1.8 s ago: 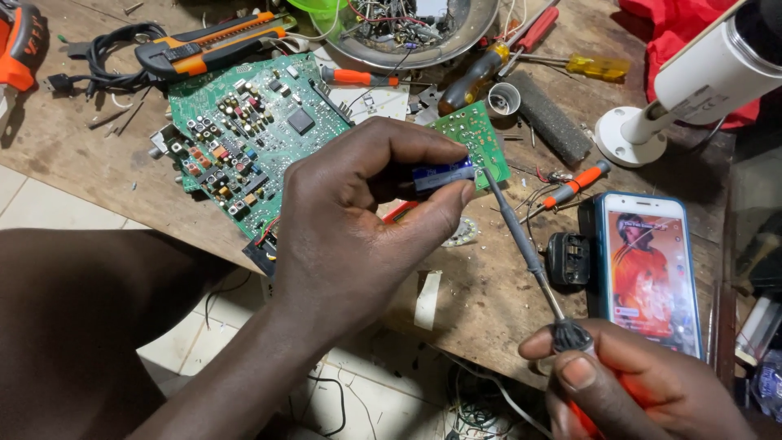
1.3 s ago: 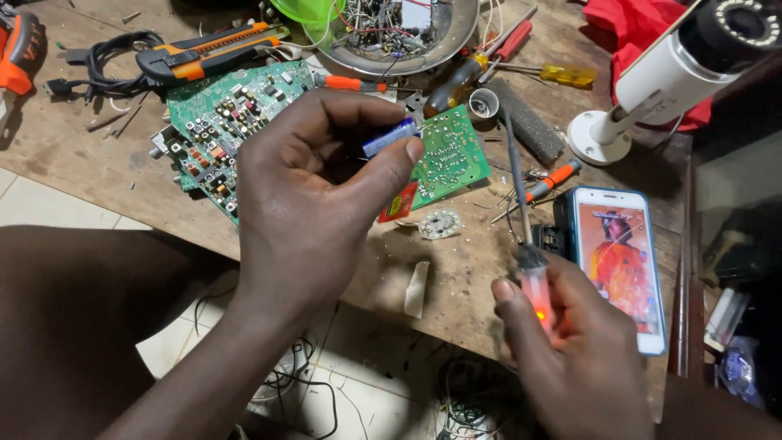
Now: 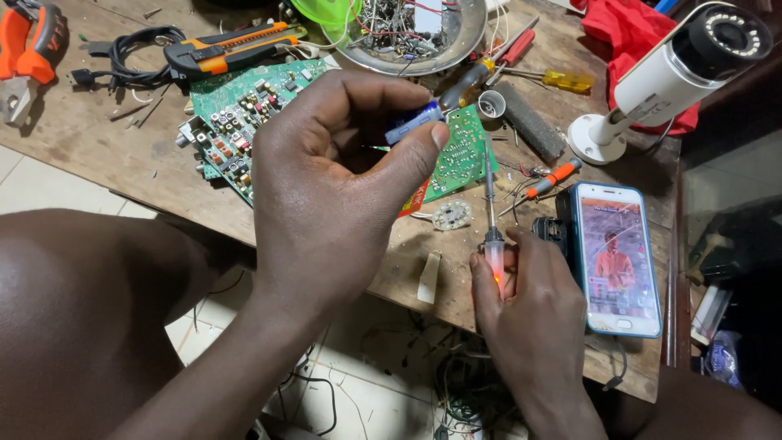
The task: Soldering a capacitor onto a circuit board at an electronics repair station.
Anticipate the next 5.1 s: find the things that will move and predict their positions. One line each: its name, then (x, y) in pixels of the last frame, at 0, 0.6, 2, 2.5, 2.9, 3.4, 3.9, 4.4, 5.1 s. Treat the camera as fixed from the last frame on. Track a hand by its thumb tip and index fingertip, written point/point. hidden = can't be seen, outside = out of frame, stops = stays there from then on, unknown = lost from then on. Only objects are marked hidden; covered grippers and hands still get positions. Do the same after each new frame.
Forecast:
soldering iron with translucent handle: (494, 242) (496, 239) (502, 192) stops
blue capacitor with wired red SIM card: (413, 123) (431, 134) (506, 264) (499, 259) (489, 247) (489, 255) (496, 259) (487, 256) (485, 261)
left hand: (442, 126)/(429, 104) (458, 140)/(445, 114) (509, 280)/(529, 272) (514, 275)/(528, 262) (499, 269)/(513, 254) (501, 275)/(511, 260) (514, 283)/(527, 269) (508, 269)/(510, 258) (502, 280)/(509, 265)
right hand: (479, 262)/(506, 232) (485, 260)/(509, 229) (547, 278)/(536, 281) (543, 276)/(530, 274) (529, 278)/(539, 261) (518, 276)/(527, 267) (526, 280)/(533, 282) (511, 281)/(517, 278) (506, 291)/(517, 283)

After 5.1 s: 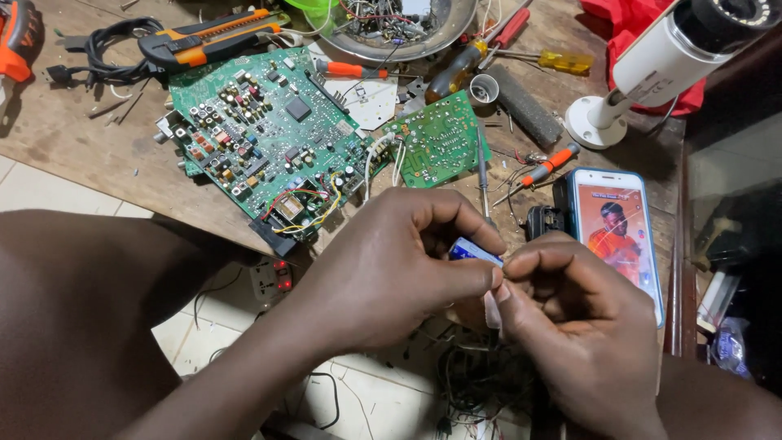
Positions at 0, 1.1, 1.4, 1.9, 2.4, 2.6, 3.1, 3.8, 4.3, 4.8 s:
blue capacitor with wired red SIM card: (477, 254) (487, 253) (503, 258) (504, 248) (505, 235) (504, 237) (512, 250) (512, 243) (501, 258) (514, 253)
left hand: (493, 274)/(501, 257) (499, 267)/(505, 254) (513, 260)/(508, 258) (530, 267)/(530, 271) (522, 249)/(532, 227) (521, 251)/(534, 232) (537, 262)/(538, 245) (546, 253)/(540, 237) (546, 276)/(540, 257) (541, 261)/(541, 244)
right hand: (499, 285)/(511, 276) (507, 268)/(508, 265) (517, 259)/(509, 270) (533, 273)/(537, 295) (550, 270)/(550, 251) (540, 258)/(543, 251) (550, 264)/(541, 257) (558, 265)/(544, 259) stops

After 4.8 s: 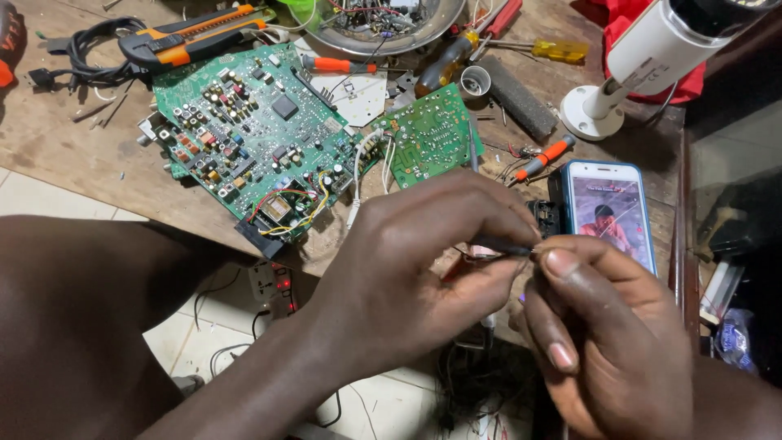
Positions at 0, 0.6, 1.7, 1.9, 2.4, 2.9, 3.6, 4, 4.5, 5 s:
blue capacitor with wired red SIM card: (503, 249) (500, 242) (431, 145) (335, 66) outside outside outside (327, 8) (491, 137) (488, 178)
left hand: (528, 258)/(528, 240) (519, 259)/(530, 239) (461, 166)/(453, 123) (381, 75)/(355, 45) outside outside outside (376, 22)/outside (519, 158)/(513, 116) (519, 192)/(503, 165)
right hand: (554, 260)/(538, 261) (543, 261)/(544, 251) (508, 250)/(513, 244) (485, 261)/(501, 251) (538, 204)/(538, 193) (500, 181)/(493, 173) (503, 177)/(511, 174) (585, 92)/(585, 99) (535, 248)/(528, 228) (521, 228)/(521, 211)

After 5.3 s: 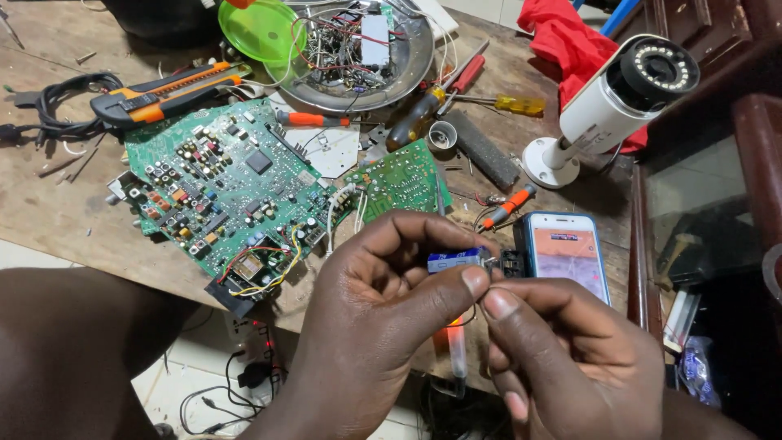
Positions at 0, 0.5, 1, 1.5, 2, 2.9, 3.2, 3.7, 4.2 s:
blue capacitor with wired red SIM card: (456, 259) (444, 256) (453, 270) (435, 276) (439, 247) (426, 240) (428, 243) stops
short thin black wire: (468, 318) (464, 328) (460, 339) (447, 336) hidden hidden hidden hidden hidden
left hand: (481, 276)/(472, 247) (466, 267)/(454, 241) (475, 283)/(469, 263) (456, 289)/(446, 269) (448, 257)/(439, 245) (442, 246)/(439, 225) (447, 251)/(442, 229) (450, 260)/(442, 235) (451, 259)/(439, 240)
right hand: (493, 297)/(483, 297) (517, 286)/(512, 275) (502, 278)/(507, 269) (489, 289)/(481, 277) (520, 283)/(507, 262) (479, 286)/(489, 270) (473, 282)/(482, 272) (466, 288)/(476, 279) (458, 293)/(458, 281)

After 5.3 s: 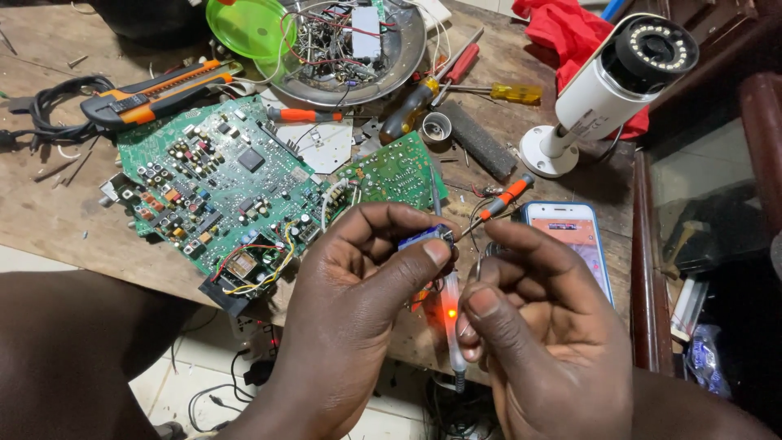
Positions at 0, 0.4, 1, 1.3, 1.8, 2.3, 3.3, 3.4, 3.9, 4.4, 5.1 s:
blue capacitor with wired red SIM card: (423, 237) (432, 245) (434, 247) (437, 248) (436, 249) (445, 261) (468, 271) (466, 271) (451, 275) (440, 275) (453, 280)
short thin black wire: (436, 288) (446, 299) hidden hidden hidden (459, 318) hidden hidden hidden hidden hidden
left hand: (443, 246)/(434, 230) (451, 256)/(441, 235) (455, 257)/(444, 233) (452, 258)/(443, 238) (454, 257)/(449, 238) (471, 274)/(460, 251) (470, 284)/(452, 271) (469, 286)/(451, 272) (475, 298)/(464, 270) (467, 293)/(452, 273) (485, 299)/(459, 287)
right hand: (476, 301)/(497, 227) (474, 288)/(484, 263) (497, 296)/(504, 290) (460, 288)/(481, 277) (476, 282)/(471, 271) (488, 284)/(490, 274) (485, 290)/(495, 274) (482, 289)/(492, 272) (494, 278)/(491, 269) (488, 273)/(483, 272) (494, 287)/(496, 276)

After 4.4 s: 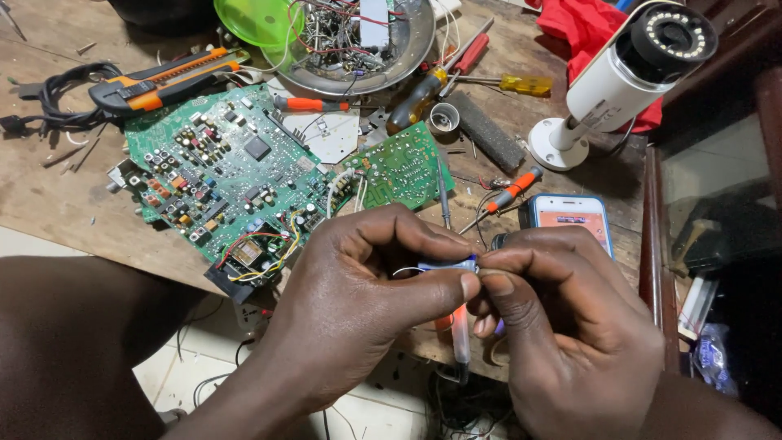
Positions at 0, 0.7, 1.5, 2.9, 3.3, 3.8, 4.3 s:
soldering iron with translucent handle: (459, 318) (459, 318) (459, 318) (459, 318) (459, 318) (459, 318) (472, 274)
blue capacitor with wired red SIM card: (447, 265) (461, 270) (422, 231) (438, 249) (436, 240) (418, 207) (395, 188)
left hand: (474, 284)/(460, 264) (494, 290)/(467, 277) (448, 248)/(437, 226) (464, 261)/(449, 249) (460, 250)/(446, 238) (430, 224)/(418, 203) (407, 203)/(396, 187)
right hand: (496, 264)/(491, 263) (502, 279)/(504, 267) (506, 267)/(500, 253) (485, 262)/(486, 240) (484, 259)/(482, 234) (454, 322)/(481, 323) (463, 328)/(485, 257)

